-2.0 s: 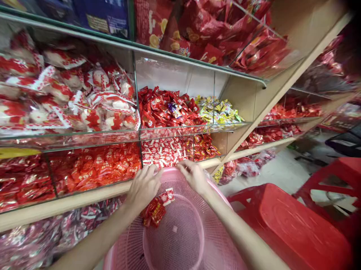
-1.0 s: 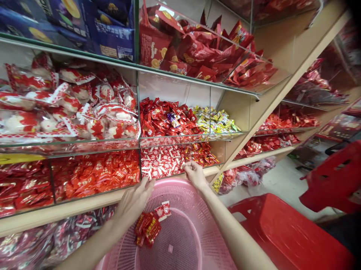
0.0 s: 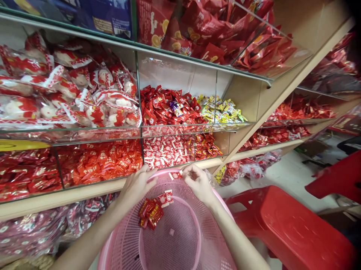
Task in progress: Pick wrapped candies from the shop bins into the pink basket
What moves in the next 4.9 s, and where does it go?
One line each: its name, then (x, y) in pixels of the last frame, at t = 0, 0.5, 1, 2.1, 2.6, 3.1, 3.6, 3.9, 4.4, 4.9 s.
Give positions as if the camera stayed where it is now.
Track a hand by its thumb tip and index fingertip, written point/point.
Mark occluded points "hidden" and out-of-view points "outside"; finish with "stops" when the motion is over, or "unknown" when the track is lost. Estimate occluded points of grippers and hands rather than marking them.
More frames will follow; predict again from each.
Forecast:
red and white wrapped candy: (175, 175) (173, 203) (167, 197) (166, 199) (173, 205) (173, 213) stops
red and white wrapped candy: hidden hidden hidden hidden hidden hidden hidden hidden (184, 165) (179, 171)
right hand: (184, 175)/(185, 175) (173, 195)/(172, 198) (167, 187)/(162, 190) (172, 168)/(172, 155) (166, 205)/(176, 205) (175, 219)/(177, 211) (180, 171)/(185, 174) (185, 152)/(186, 153) (191, 162)/(192, 166) (185, 176)/(187, 176)

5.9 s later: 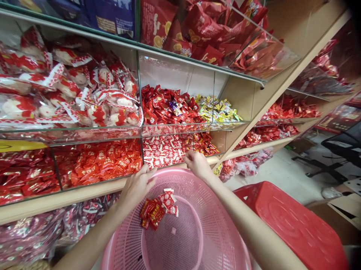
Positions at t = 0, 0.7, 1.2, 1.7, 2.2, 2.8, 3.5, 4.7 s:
red and white wrapped candy: hidden (186, 162) (182, 174) (168, 191) (166, 196) (160, 198) (160, 198) hidden
red and white wrapped candy: hidden hidden hidden hidden hidden hidden (180, 165) (168, 196)
right hand: (185, 157)/(185, 162) (187, 158)/(189, 159) (185, 181)/(191, 182) (174, 195)/(179, 196) (164, 196)/(170, 201) (174, 154)/(178, 158) (182, 162)/(184, 162) (168, 196)/(171, 201)

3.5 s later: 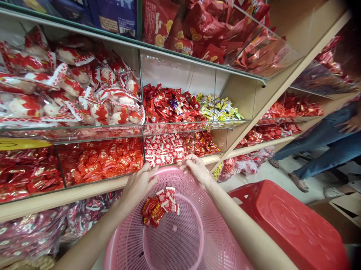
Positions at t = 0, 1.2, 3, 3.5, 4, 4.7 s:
red and white wrapped candy: (180, 164) (169, 193) hidden hidden hidden hidden
red and white wrapped candy: hidden hidden (179, 187) (179, 196) stops
right hand: (183, 160)/(185, 161) (169, 194)/(172, 199) (181, 184)/(178, 182) (185, 192)/(178, 193) (183, 178)/(180, 181) (178, 157)/(179, 158)

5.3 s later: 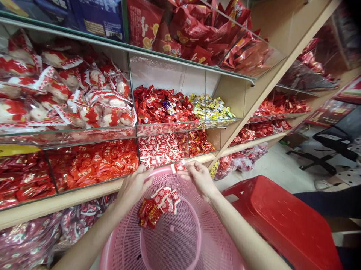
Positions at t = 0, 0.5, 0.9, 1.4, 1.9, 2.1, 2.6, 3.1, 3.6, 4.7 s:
pink plastic basket: (171, 224) (171, 224) (172, 226) (171, 224) (169, 223) (166, 227) (154, 234) (136, 244) (132, 247) (140, 240)
red and white wrapped candy: (178, 167) (181, 171) (181, 173) (174, 193) (167, 196) (167, 196) (167, 196) hidden hidden hidden
left hand: (152, 177)/(154, 168) (152, 177)/(154, 168) (152, 177)/(154, 168) (152, 177)/(154, 168) (150, 179)/(152, 170) (144, 182)/(146, 172) (117, 202)/(121, 190) (93, 213)/(101, 200) (88, 213)/(96, 202) (96, 211)/(100, 198)
right hand: (185, 163)/(187, 166) (185, 178)/(185, 176) (184, 179)/(185, 170) (174, 193)/(175, 188) (186, 184)/(185, 181) (203, 187)/(202, 184) (181, 184)/(179, 179) (128, 169)/(123, 171) (130, 169)/(126, 169) (139, 189)/(139, 183)

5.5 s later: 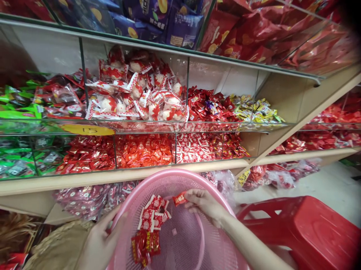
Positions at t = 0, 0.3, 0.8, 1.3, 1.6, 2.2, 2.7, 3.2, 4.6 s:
orange-red wrapped candy: (180, 199) (179, 203) (172, 198) stops
orange-red wrapped candy: hidden hidden hidden hidden hidden (165, 166) (174, 207) stops
left hand: (126, 217)/(122, 207) (124, 222)/(122, 211) stops
right hand: (184, 194)/(185, 197) (181, 201)/(184, 201) (179, 196)/(178, 195) (157, 153)/(150, 154) (159, 155)/(157, 157) (171, 163)/(174, 166) (180, 205)/(180, 207) (160, 161)/(159, 161) (178, 185)/(183, 189)

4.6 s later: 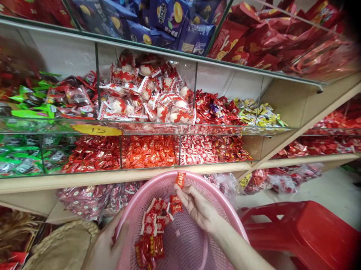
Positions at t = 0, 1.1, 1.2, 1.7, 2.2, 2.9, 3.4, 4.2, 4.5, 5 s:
orange-red wrapped candy: (180, 179) (176, 197) (176, 197) (176, 196) (172, 196) (172, 196) (172, 196) hidden hidden hidden
orange-red wrapped candy: hidden hidden hidden hidden hidden (162, 164) (180, 192) (176, 201) stops
right hand: (183, 186)/(188, 190) (174, 199)/(172, 202) (174, 199)/(172, 201) (170, 195)/(168, 199) (156, 154)/(156, 154) (163, 166)/(168, 161) (183, 195)/(184, 192) (177, 202)/(181, 205) (178, 201)/(185, 206) (170, 158)/(164, 160)

